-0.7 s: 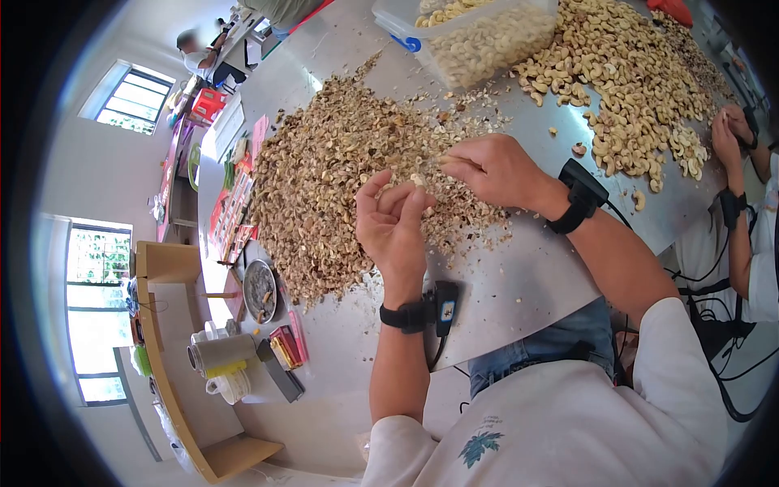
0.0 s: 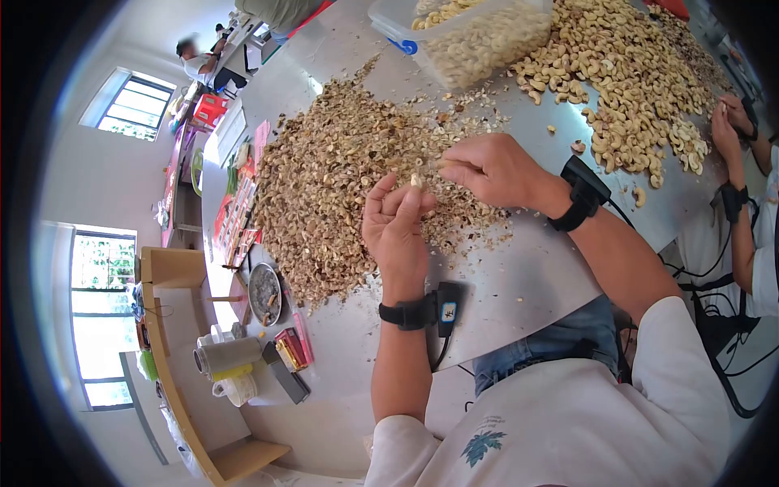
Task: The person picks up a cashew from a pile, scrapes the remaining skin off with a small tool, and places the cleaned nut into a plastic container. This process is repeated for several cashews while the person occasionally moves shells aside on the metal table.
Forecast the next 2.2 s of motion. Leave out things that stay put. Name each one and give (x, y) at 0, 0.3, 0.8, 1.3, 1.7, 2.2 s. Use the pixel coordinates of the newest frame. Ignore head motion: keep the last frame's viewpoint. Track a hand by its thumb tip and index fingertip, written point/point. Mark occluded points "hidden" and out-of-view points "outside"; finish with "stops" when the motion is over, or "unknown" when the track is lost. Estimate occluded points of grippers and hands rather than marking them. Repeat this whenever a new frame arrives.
small scraping tool: (443, 163) (435, 179) (442, 156) (430, 182) (427, 184) (420, 183)
right hand: (449, 174)/(462, 172) (444, 188)/(452, 181) (447, 167)/(459, 169) (437, 189)/(421, 172) stops

